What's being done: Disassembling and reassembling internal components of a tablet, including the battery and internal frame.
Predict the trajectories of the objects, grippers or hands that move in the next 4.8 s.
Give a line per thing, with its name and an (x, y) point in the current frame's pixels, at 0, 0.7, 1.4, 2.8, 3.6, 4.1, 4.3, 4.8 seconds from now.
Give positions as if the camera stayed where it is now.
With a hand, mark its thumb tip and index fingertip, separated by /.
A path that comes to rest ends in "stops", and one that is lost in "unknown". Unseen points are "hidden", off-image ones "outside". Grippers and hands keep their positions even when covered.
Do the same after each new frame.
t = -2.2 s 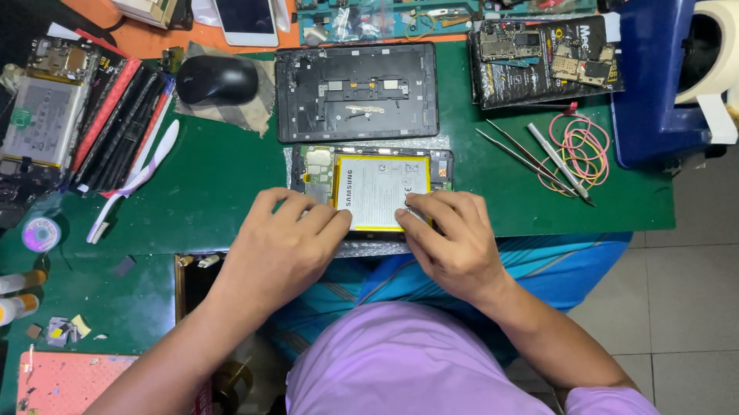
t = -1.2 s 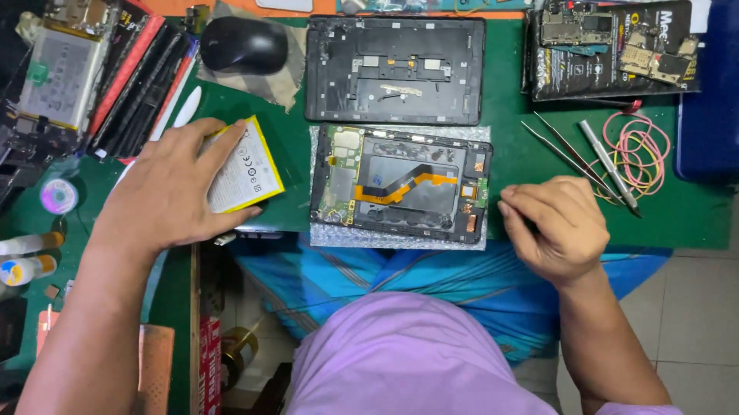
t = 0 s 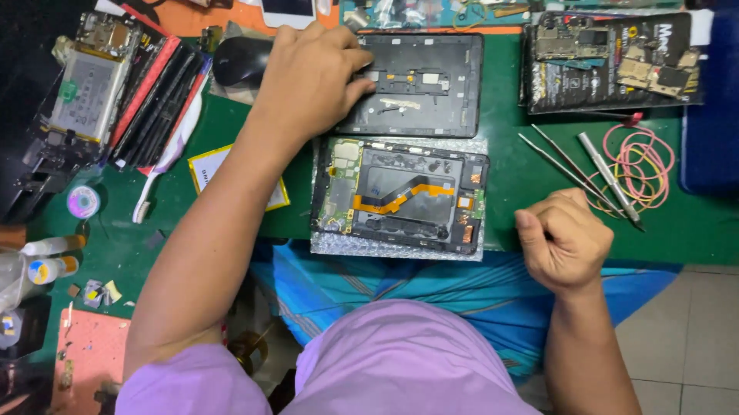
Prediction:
black speaker frame strip: (400, 82) (388, 78) (466, 112) (509, 160) (471, 202) (507, 198) (495, 200) (478, 198)
left hand: (371, 84)/(367, 59) (356, 84)/(349, 68) (438, 171)/(437, 144) (461, 214)/(465, 170) (426, 245)/(418, 232) (412, 240)/(398, 237) (411, 240)/(397, 242) (422, 242)/(409, 239)
right hand: (523, 210)/(530, 238) (519, 205)/(528, 234) (484, 125)/(488, 109) (539, 142)/(564, 117) (483, 176)/(487, 150) (521, 167)/(527, 142) (509, 172)/(518, 147) (489, 169)/(500, 147)

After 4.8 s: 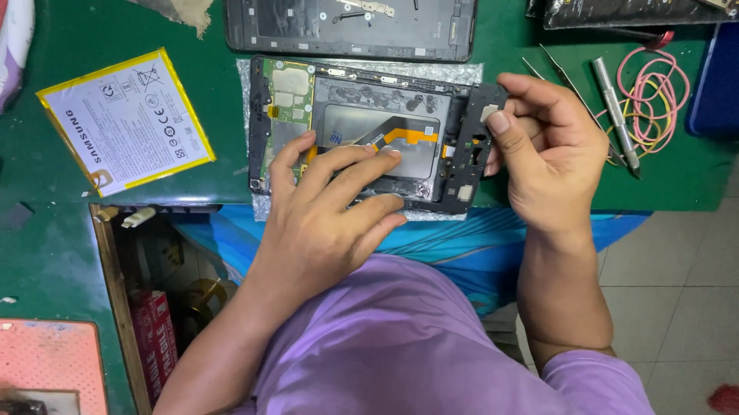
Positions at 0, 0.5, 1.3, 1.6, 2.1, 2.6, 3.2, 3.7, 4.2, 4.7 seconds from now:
left hand: (408, 211)/(392, 210) (417, 208)/(407, 211) (441, 231)/(448, 176) (442, 233)/(448, 168) (442, 225)/(450, 168) (448, 218)/(450, 191) (445, 210)/(448, 195) (447, 207)/(447, 194) (447, 208)/(450, 194) (435, 202)/(453, 203)
right hand: (493, 112)/(510, 81) (485, 113)/(498, 84) (467, 118)/(480, 83) (465, 119)/(480, 82) (467, 120)/(481, 83) (491, 113)/(503, 88) (482, 111)/(490, 82) (474, 110)/(480, 84) (473, 115)/(482, 84) (489, 115)/(501, 85)

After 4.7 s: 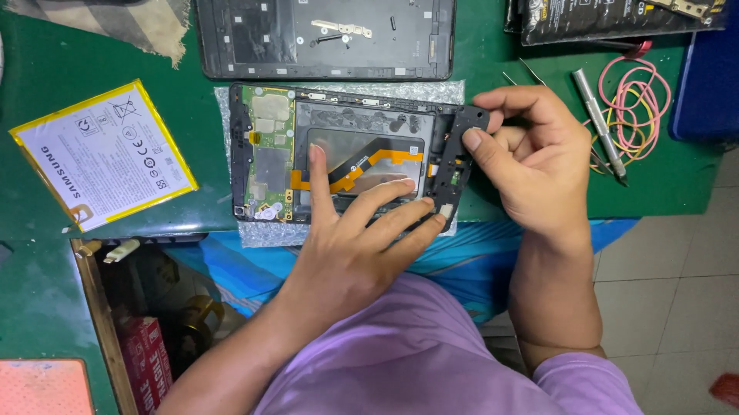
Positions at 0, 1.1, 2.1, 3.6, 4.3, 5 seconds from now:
black speaker frame strip: (456, 167) (478, 170) (472, 230) (450, 170) stops
left hand: (421, 223)/(439, 223) (447, 240)/(444, 216) (447, 272)/(475, 258) (437, 228)/(431, 213) (440, 235)/(440, 195) (434, 230)/(428, 184)
right hand: (471, 131)/(482, 102) (505, 143)/(512, 111) (543, 285)/(547, 274) (456, 140)/(466, 106) (451, 149)/(467, 100) (445, 140)/(465, 106)

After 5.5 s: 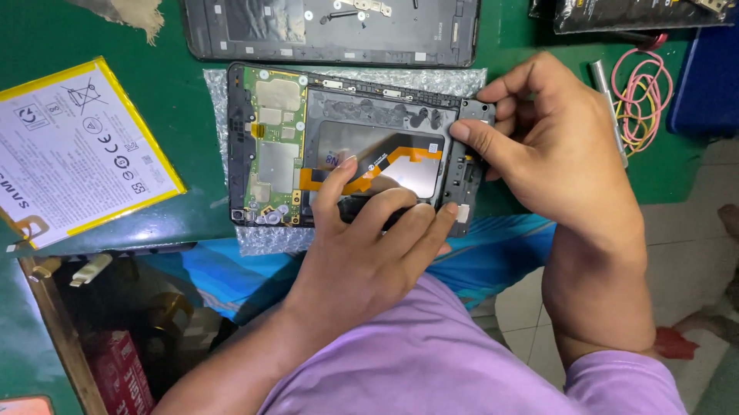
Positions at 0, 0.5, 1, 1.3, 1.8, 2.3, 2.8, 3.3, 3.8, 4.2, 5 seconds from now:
black speaker frame strip: (466, 167) (458, 167) (466, 168) (466, 168) (472, 168) (542, 160) (407, 247) (404, 251) (412, 257) stops
opened tablet body: (352, 152) (352, 152) (352, 152) (344, 164) (362, 178) (445, 222) (401, 316) (402, 319) (406, 323) stops
left hand: (450, 234)/(450, 207) (443, 227)/(444, 207) (378, 184)/(350, 81) (389, 154)/(351, 100) (376, 160)/(340, 130) (433, 277)/(416, 224) (367, 264)/(367, 202) (371, 268)/(365, 230) (383, 278)/(377, 237) (384, 281)/(375, 241) (392, 281)/(379, 245)
right hand: (456, 127)/(491, 102) (454, 127)/(481, 120) (457, 257)/(469, 245) (460, 254)/(465, 231) (476, 234)/(482, 196) (602, 209)/(594, 160) (484, 255)/(455, 227) (421, 271)/(426, 233) (417, 271)/(412, 236) (417, 273)/(412, 242) (457, 262)/(446, 237)

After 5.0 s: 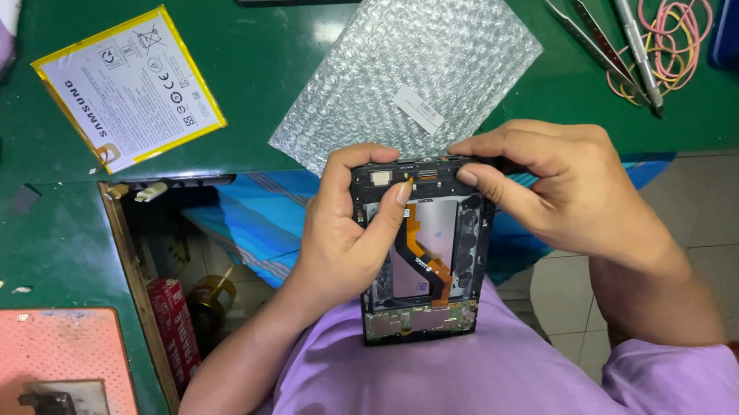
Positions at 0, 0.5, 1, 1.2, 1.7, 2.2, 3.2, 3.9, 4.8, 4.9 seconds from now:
black speaker frame strip: (423, 179) (424, 177) (425, 177) (426, 178) (428, 181) (429, 180) (431, 182) (438, 184) stops
left hand: (402, 190)/(390, 158) (397, 178)/(392, 157) (401, 175)/(412, 158) (405, 183)/(413, 164) (408, 188)/(413, 166) (408, 185)/(415, 166) (408, 184)/(417, 167) (417, 215)/(422, 163) (404, 190)/(420, 163) (404, 193)/(421, 164)
right hand: (465, 173)/(455, 152) (463, 170)/(455, 152) (461, 172)/(453, 153) (450, 177)/(458, 157) (442, 191)/(456, 163) (445, 191)/(458, 162) (458, 182)/(454, 159) (460, 201)/(472, 163) (468, 202)/(476, 155) (490, 192)/(481, 137)

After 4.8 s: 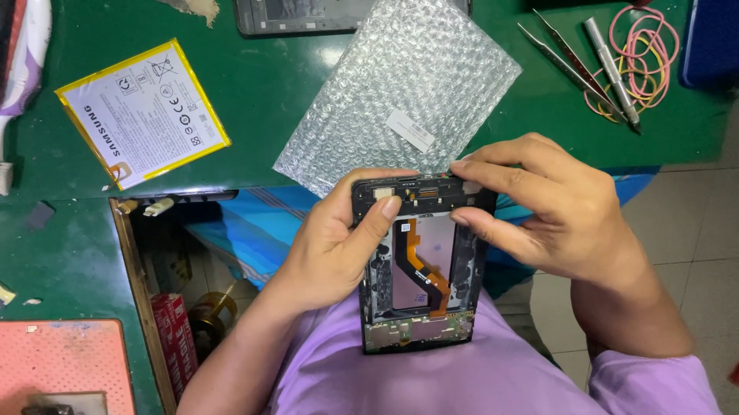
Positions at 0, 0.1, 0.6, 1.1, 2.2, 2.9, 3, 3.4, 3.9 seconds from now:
black speaker frame strip: (425, 195) (425, 195) (441, 218) (518, 103) (522, 101) (477, 185) (470, 189) (460, 220) (439, 215)
opened tablet body: (420, 267) (420, 268) (433, 284) (458, 184) (441, 167) (450, 256) (446, 259) (439, 282) (433, 279)
bubble wrap pouch: (397, 110) (397, 110) (397, 110) (412, 89) (414, 130) stops
left hand: (392, 201)/(409, 177) (393, 204)/(409, 178) (393, 215)/(424, 200) (356, 118)/(350, 62) (437, 109)/(438, 29) (431, 191)/(444, 195) (423, 197)/(441, 191) (420, 221)/(426, 218) (398, 217)/(400, 217)
right hand: (454, 212)/(459, 168) (473, 203)/(464, 152) (499, 215)/(477, 195) (580, 123)/(568, 104) (563, 142)/(561, 118) (500, 196)/(497, 154) (480, 201)/(486, 176) (474, 232)/(475, 203) (507, 214)/(494, 192)

